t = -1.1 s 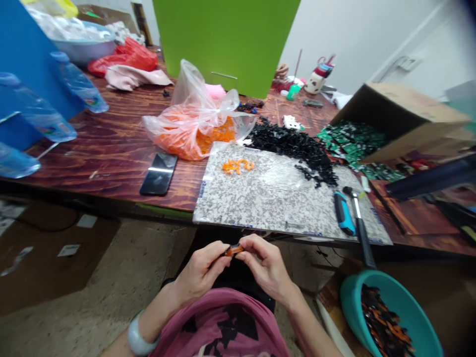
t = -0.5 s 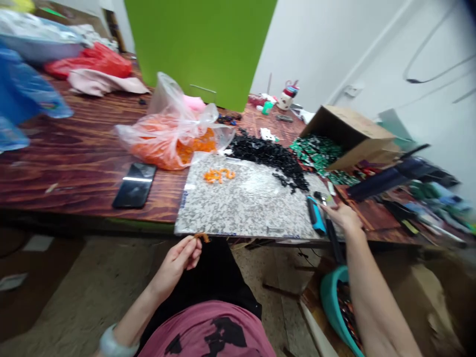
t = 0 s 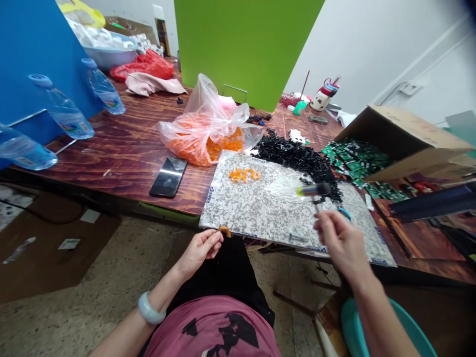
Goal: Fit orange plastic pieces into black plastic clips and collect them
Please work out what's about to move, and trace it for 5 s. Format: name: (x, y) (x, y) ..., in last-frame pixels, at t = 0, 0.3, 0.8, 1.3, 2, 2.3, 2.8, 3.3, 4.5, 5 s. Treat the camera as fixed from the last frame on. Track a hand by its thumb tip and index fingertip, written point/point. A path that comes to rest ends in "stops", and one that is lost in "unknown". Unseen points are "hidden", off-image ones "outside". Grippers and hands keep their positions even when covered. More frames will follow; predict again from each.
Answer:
assembled orange and black plastic clip: (224, 231) (225, 232) (225, 231) (225, 232) (229, 240) (232, 244) (240, 250) (243, 265) hidden hidden
small mallet with black handle: (323, 217) (259, 243) (275, 246) (269, 245) (368, 222) (370, 236) (372, 250) stops
left hand: (223, 233)/(223, 243) (223, 233)/(223, 243) (223, 232)/(223, 243) (223, 233)/(223, 243) (228, 246)/(231, 250) (227, 251)/(234, 246) (233, 257)/(240, 251) (236, 269)/(242, 271) unknown
right hand: (310, 224)/(305, 228) (259, 245)/(254, 246) (267, 249)/(259, 242) (260, 247)/(251, 242) (363, 220)/(364, 220) (364, 231)/(365, 232) (271, 248)/(268, 233) (249, 270)/(248, 270) (316, 186)/(319, 181) (313, 182)/(312, 187)

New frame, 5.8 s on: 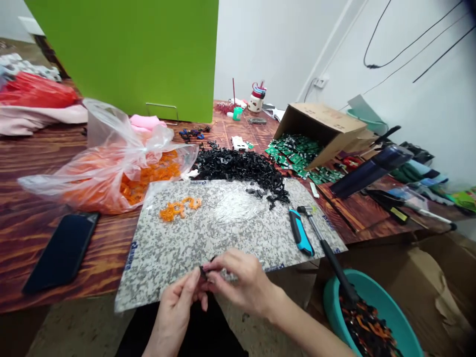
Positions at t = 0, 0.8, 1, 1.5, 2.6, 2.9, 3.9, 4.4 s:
black plastic clip: (206, 269) (209, 285) (194, 290) (156, 290) (161, 292) (164, 292) (165, 298) (173, 307)
left hand: (202, 271)/(211, 286) (203, 284)/(214, 284) (185, 288)/(202, 286) (143, 297)/(166, 283) (160, 298)/(175, 290) (161, 300)/(175, 290) (163, 304)/(176, 308) (166, 319)/(167, 345)
right hand: (212, 273)/(210, 272) (261, 210)/(260, 211) (245, 220)/(243, 219) (166, 303)/(157, 307) (165, 315)/(159, 313) (164, 319)/(157, 321) (170, 314)/(172, 305) (179, 315)/(172, 313)

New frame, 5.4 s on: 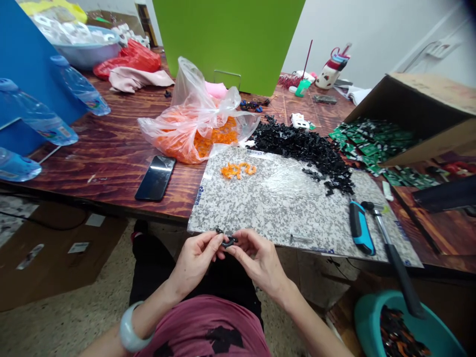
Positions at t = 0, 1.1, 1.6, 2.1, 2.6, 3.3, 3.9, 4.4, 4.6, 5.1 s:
black plastic clip: (227, 240) (229, 239) (228, 240) (231, 242) (235, 226) (235, 233) (226, 226) (213, 225) stops
curved orange plastic piece: hidden hidden hidden hidden hidden hidden hidden (235, 169) (235, 169) (238, 199)
left hand: (223, 238)/(228, 246) (227, 235)/(233, 242) (222, 227)/(234, 243) (229, 236)/(235, 243) (236, 235)/(240, 228) (237, 241)/(237, 257) (224, 228)/(225, 243) (196, 219)/(215, 235) stops
right hand: (229, 249)/(230, 243) (240, 234)/(232, 238) (238, 235)/(233, 239) (239, 237)/(234, 242) (244, 234)/(240, 235) (242, 231)/(240, 237) (244, 192)/(240, 193) (234, 167)/(241, 173) (236, 166)/(241, 171) (236, 203)/(242, 203)

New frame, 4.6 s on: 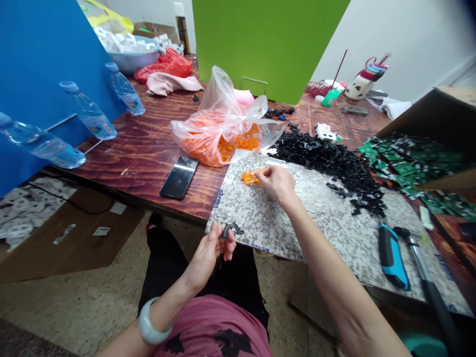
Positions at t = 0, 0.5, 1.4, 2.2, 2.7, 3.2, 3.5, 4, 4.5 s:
black plastic clip: (232, 229) (233, 228) (238, 230) (239, 229) (242, 234) (243, 231) (244, 232) (247, 238) (247, 240)
curved orange plastic piece: (256, 176) (259, 206) (254, 221) (252, 231) (244, 234) (245, 232) (245, 235) (249, 241) (249, 238)
left hand: (217, 222)/(233, 240) (219, 220)/(235, 239) (230, 225)/(239, 241) (225, 224)/(243, 241) (235, 232)/(247, 250) (242, 237)/(246, 250) (241, 240)/(244, 255) (244, 243)/(247, 261) (245, 236)/(252, 251)
right hand: (258, 172)/(262, 178) (257, 210)/(262, 211) (261, 218)/(259, 218) (259, 231)/(258, 230) (254, 237)/(251, 234) (253, 239)/(250, 235) (253, 241)/(252, 236) (254, 243)/(248, 238) (258, 237)/(248, 235)

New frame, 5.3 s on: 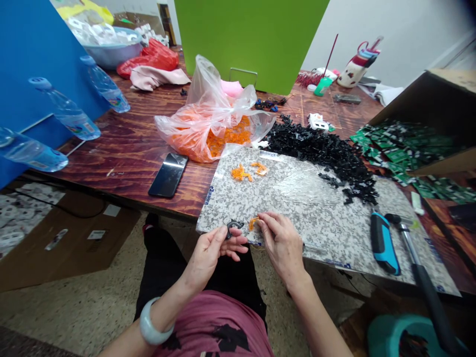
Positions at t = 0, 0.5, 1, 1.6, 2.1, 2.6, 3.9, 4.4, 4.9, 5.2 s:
black plastic clip: (234, 227) (236, 226) (237, 233) (235, 235) (230, 231) (225, 226) (225, 225) (226, 229) (223, 236) (223, 237)
left hand: (229, 226)/(240, 234) (233, 230)/(245, 237) (232, 233)/(246, 248) (232, 237)/(245, 249) (238, 238)/(251, 247) (221, 222)/(235, 217) (227, 224)/(240, 221) (226, 231)/(241, 227) (227, 240)/(238, 231) (225, 240)/(237, 230)
right hand: (263, 222)/(257, 215) (232, 240)/(235, 215) (229, 248)/(233, 228) (231, 247)/(230, 230) (235, 250)/(223, 233) (233, 240)/(234, 231) (236, 235)/(234, 241) (236, 238)/(234, 244) (232, 245)/(231, 242) (231, 247)/(227, 242)

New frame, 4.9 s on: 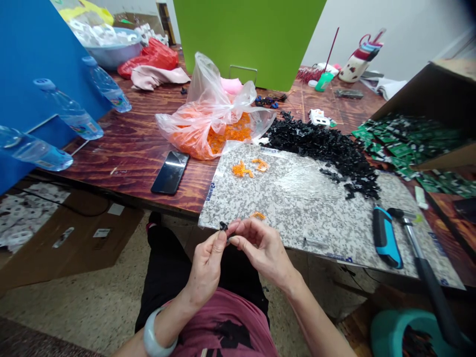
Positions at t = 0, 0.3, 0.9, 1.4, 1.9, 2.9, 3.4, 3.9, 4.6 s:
black plastic clip: (225, 230) (225, 230) (226, 232) (227, 228) (226, 226) (222, 229) (220, 234) (229, 220) (234, 228)
left hand: (229, 234)/(239, 225) (226, 234)/(238, 225) (228, 236)/(239, 223) (222, 222)/(235, 217) (223, 223)/(237, 216) (212, 219)/(236, 221) (219, 225)/(233, 224) (229, 229)/(239, 222) (232, 234)/(239, 246)
right hand: (234, 238)/(232, 236) (233, 240)/(229, 236) (233, 242)/(230, 245) (246, 227)/(239, 224) (232, 232)/(230, 234) (235, 231)/(228, 234) (231, 238)/(226, 240) (235, 232)/(230, 233) (242, 230)/(238, 232)

